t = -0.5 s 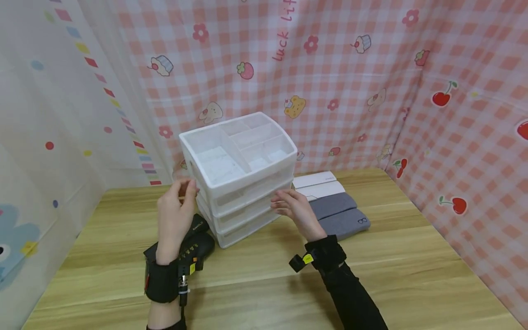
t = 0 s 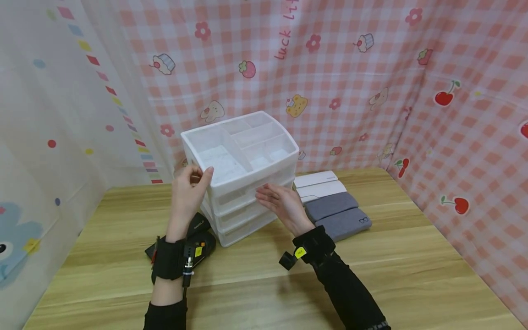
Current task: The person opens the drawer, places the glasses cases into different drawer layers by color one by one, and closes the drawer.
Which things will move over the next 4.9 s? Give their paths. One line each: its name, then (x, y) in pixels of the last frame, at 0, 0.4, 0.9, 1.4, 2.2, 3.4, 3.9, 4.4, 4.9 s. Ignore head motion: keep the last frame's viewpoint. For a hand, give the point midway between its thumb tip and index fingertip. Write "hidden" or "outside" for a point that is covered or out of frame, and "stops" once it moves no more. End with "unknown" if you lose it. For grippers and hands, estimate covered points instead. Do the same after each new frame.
translucent plastic drawer: (256, 188) (255, 188) (261, 192) (266, 200) (268, 214) stops
gray glasses case: (344, 224) (344, 224) (344, 224) (344, 224) (344, 224) (341, 227) (342, 229) (347, 222) (351, 204)
right hand: (265, 185) (265, 186) (271, 193) (283, 205) (296, 219) (334, 220) (337, 222) (344, 215) (353, 199)

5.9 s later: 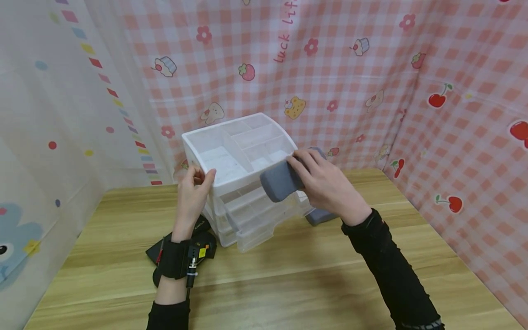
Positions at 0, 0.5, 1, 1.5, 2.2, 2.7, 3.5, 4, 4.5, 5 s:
gray glasses case: (291, 176) (271, 189) (267, 200) (263, 194) (261, 187) stops
right hand: (291, 172) (270, 186) (267, 198) (268, 203) (269, 194) (296, 179) (320, 193) (320, 207) stops

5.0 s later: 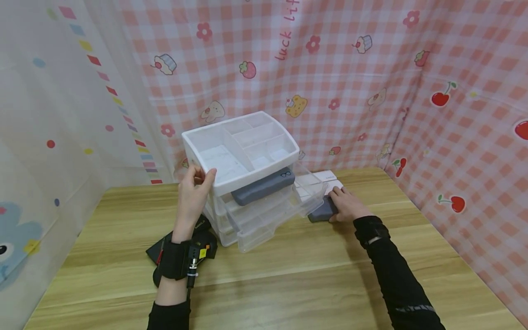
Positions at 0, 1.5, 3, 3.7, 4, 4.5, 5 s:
gray glasses case: (328, 208) (345, 162) (283, 190) (278, 195) (276, 201) stops
right hand: (325, 206) (342, 164) (281, 188) (275, 193) (273, 197) (272, 197) (281, 192)

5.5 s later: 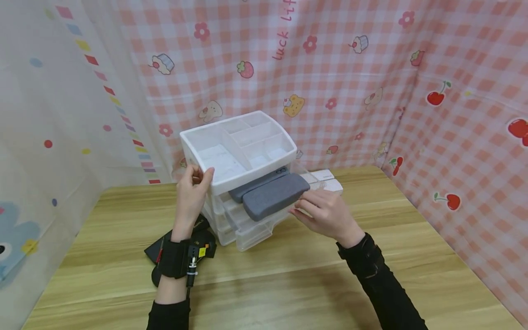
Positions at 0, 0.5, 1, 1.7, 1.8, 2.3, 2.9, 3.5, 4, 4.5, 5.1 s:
translucent plastic drawer: (273, 216) (273, 216) (266, 204) (257, 191) (257, 190) stops
translucent plastic drawer: hidden hidden hidden (254, 206) (254, 206) (254, 206) (254, 206) (254, 206) (256, 211) (260, 216) (265, 222)
right hand: (290, 207) (283, 210) (272, 199) (262, 189) (262, 189) (261, 191) (263, 198) (260, 197) (264, 201) (268, 209) (278, 221)

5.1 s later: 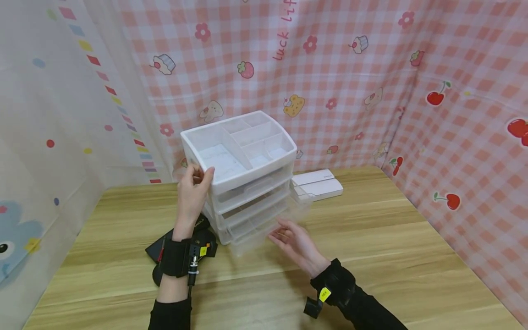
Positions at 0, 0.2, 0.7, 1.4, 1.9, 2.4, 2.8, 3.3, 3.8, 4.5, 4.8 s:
white glasses case: (318, 189) (318, 189) (318, 189) (318, 189) (317, 190) (316, 191) (316, 193) (319, 194) (327, 185) (331, 172) (322, 173)
right hand: (278, 220) (280, 224) (311, 213) (313, 189) (311, 191) (312, 191) (313, 191) (314, 193) (321, 184) (325, 173) (317, 175)

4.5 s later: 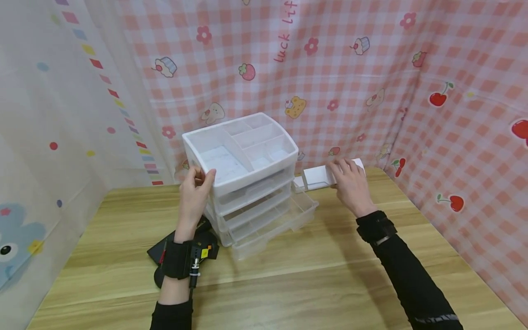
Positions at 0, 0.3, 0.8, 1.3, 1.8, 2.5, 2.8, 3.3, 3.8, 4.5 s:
white glasses case: (332, 174) (323, 175) (294, 187) (268, 203) (264, 208) (262, 213) (262, 213) (262, 218) (261, 215) (261, 213)
right hand: (326, 174) (318, 176) (293, 187) (269, 199) (264, 206) (262, 209) (262, 210) (263, 216) (264, 211) (265, 218)

